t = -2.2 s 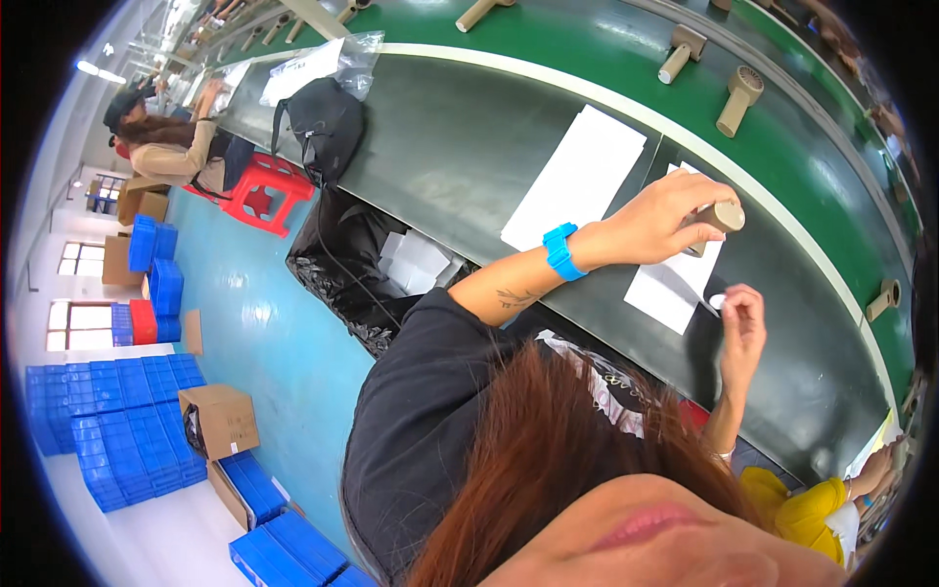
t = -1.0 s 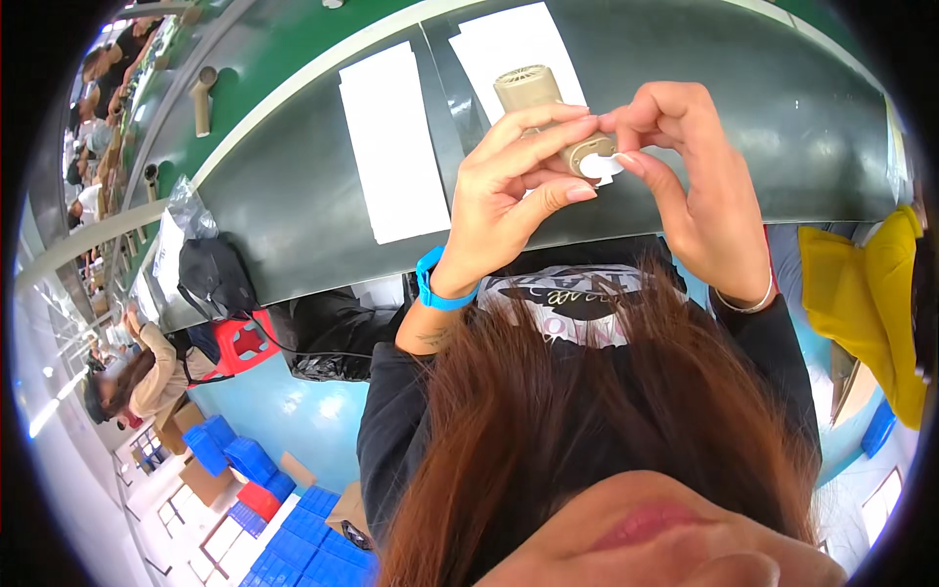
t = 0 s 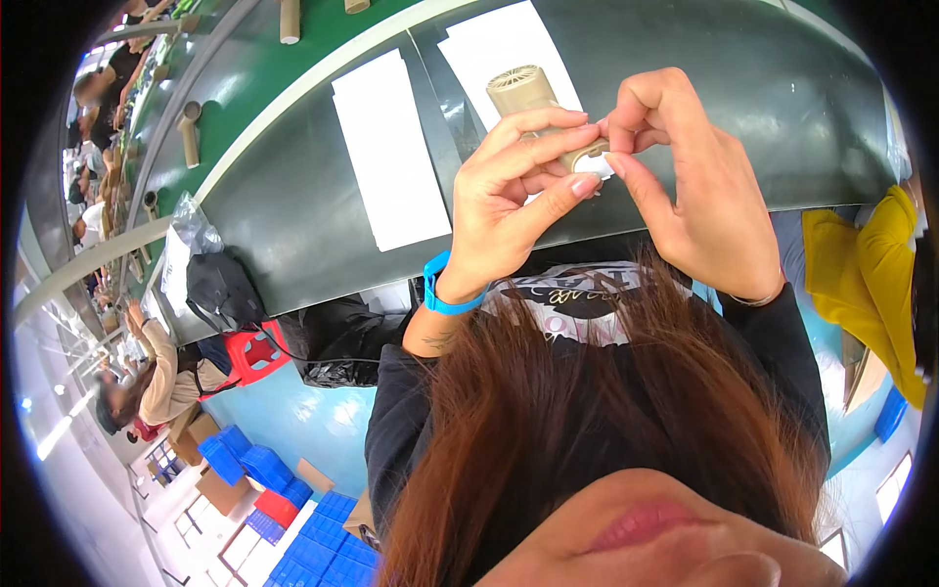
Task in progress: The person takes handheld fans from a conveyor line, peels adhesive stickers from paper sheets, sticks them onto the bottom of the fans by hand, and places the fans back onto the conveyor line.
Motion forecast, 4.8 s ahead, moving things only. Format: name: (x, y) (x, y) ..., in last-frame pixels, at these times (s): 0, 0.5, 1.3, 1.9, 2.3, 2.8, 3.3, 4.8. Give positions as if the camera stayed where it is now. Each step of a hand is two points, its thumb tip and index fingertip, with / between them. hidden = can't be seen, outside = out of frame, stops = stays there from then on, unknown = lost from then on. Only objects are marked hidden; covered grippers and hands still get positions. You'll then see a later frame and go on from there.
beige handheld fan: (544, 119) (552, 121) (448, 20) outside outside outside hidden hidden
beige handheld fan: (357, 4) (357, 4) (357, 4) (357, 4) (357, 4) (262, 31) (379, 71) (507, 149)
white oval sticker: (593, 166) (600, 167) (490, 20) outside outside hidden hidden hidden
left hand: (587, 181)/(592, 130) (597, 177)/(599, 133) (568, 124)/(542, 101) outside outside (298, 47)/(287, 40) (385, 27)/(348, 2) (559, 195)/(541, 138)
right hand: (622, 159)/(622, 109) (633, 157)/(631, 100) (535, 44)/(500, 44) outside outside outside (577, 150)/(566, 136) (598, 170)/(615, 113)

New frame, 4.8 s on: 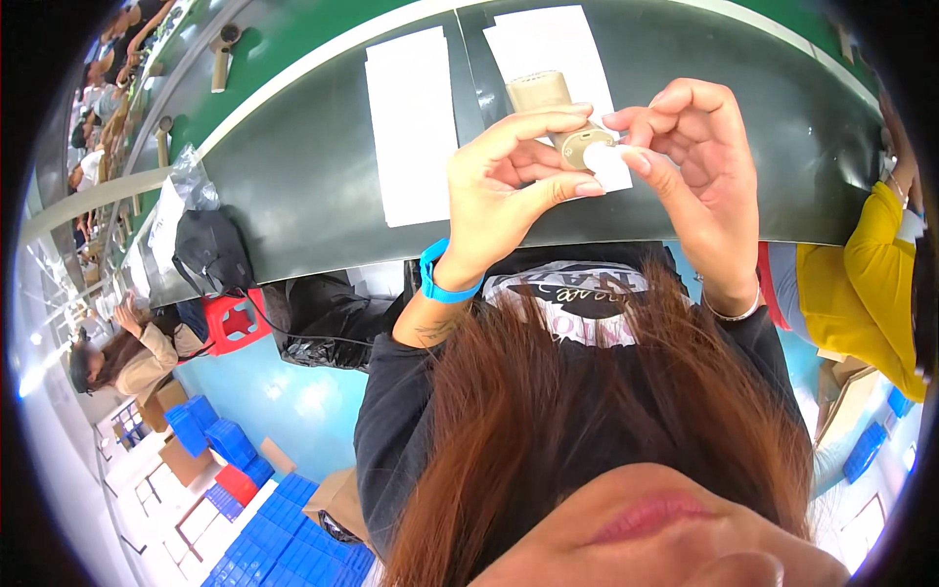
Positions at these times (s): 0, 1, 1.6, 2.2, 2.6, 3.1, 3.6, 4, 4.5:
beige handheld fan: (555, 114) (505, 145) (507, 147) (507, 145) (520, 143) (557, 123) (579, 132) stops
white oval sticker: (603, 158) (690, 116) (715, 116) (668, 153) (673, 154) (633, 164) (610, 170) stops
left hand: (586, 176)/(576, 118) (603, 168)/(605, 121) (601, 173)/(605, 124) (594, 164)/(599, 119) (596, 165)/(606, 126) (554, 158)/(576, 120) (589, 187)/(594, 126) (594, 180)/(599, 124) (597, 181)/(604, 127)
right hand: (631, 154)/(655, 102) (708, 126)/(709, 115) (735, 128)/(734, 115) (688, 158)/(708, 108) (690, 160)/(709, 124) (651, 166)/(678, 124) (638, 165)/(664, 120) (637, 163)/(660, 118) unknown

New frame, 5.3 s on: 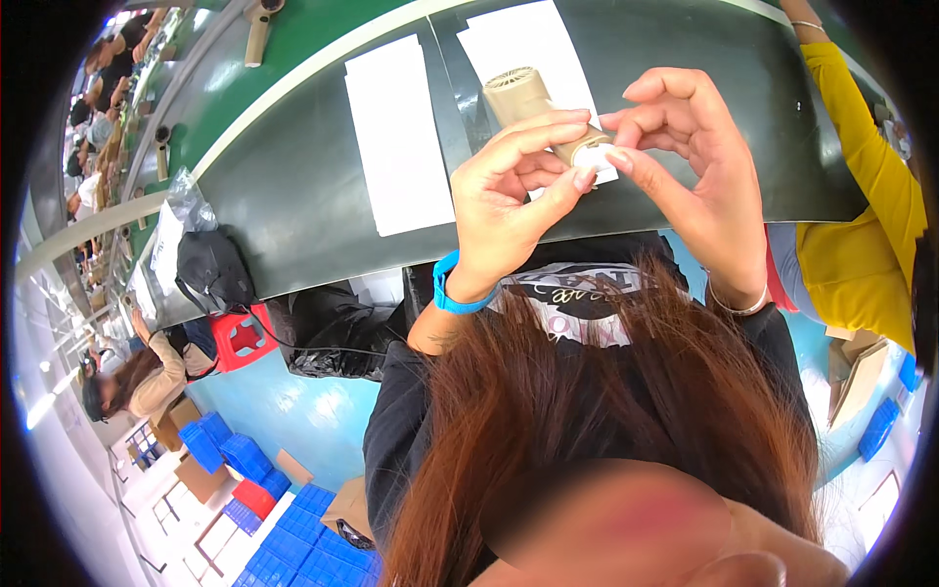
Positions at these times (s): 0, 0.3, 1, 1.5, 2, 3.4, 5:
beige handheld fan: (546, 117) (550, 112) (366, 123) outside (257, 42) stops
beige handheld fan: hidden hidden hidden hidden hidden (494, 151) (547, 130)
white oval sticker: (593, 160) (598, 154) (550, 136) hidden hidden hidden hidden
left hand: (584, 176)/(579, 124) (591, 173)/(585, 121) (572, 146)/(557, 117) (439, 21)/(453, 3) (470, 76)/(481, 60) (525, 144)/(528, 110) (562, 104)/(576, 103)
right hand: (612, 154)/(631, 98) (627, 147)/(642, 84) (540, 80)/(504, 76) outside outside (614, 100)/(597, 65) (633, 169)/(633, 162)

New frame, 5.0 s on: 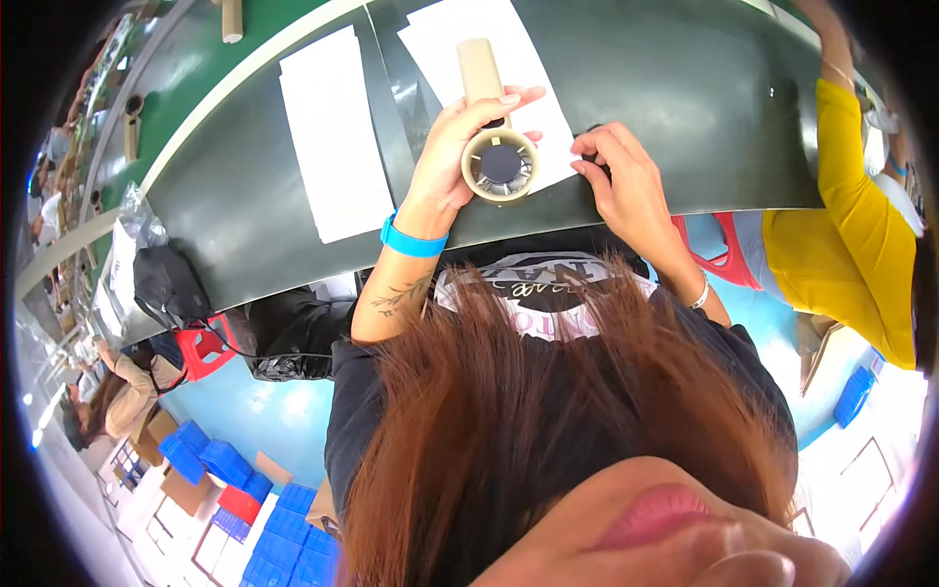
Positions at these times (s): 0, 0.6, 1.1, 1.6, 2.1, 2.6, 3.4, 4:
beige handheld fan: (490, 125) (475, 55) (500, 119) (512, 118) (514, 120) (517, 119) (517, 115) (523, 114)
white oval sticker: hidden (637, 111) (578, 156) (551, 172) (560, 175) (562, 178) stops
left hand: (505, 97)/(522, 93) (506, 80)/(466, 13) (515, 157)/(527, 117) (534, 175)/(538, 122) (548, 194)/(554, 127) (546, 194)/(557, 130) (548, 190)/(557, 127) (557, 181)/(565, 137)
right hand: (584, 160)/(584, 153) (660, 117)/(667, 105) (607, 158)/(606, 135) (588, 170)/(614, 121) (591, 171)/(622, 127) (593, 170)/(618, 133) (592, 171)/(627, 131) (597, 175)/(629, 131)

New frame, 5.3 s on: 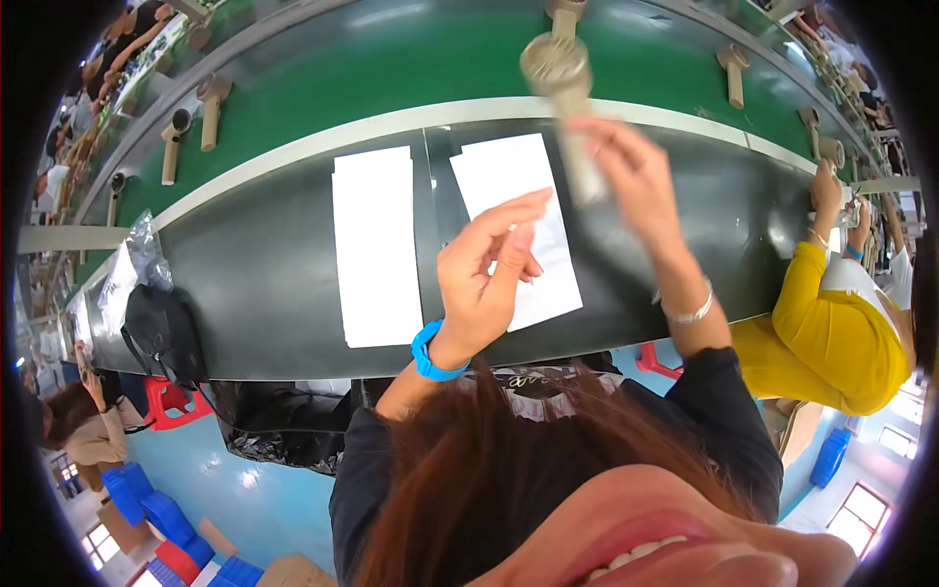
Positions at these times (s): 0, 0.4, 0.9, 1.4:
beige handheld fan: (569, 110) (624, 21) hidden hidden
beige handheld fan: (565, 15) (565, 15) (517, 134) (491, 264)
left hand: (535, 233)/(542, 223) (466, 226)/(477, 209) (497, 251)/(481, 189) (515, 245)/(516, 229)
right hand: (596, 138)/(578, 117) (594, 43)/(598, 23) (588, 102)/(584, 71) (561, 309)/(562, 298)

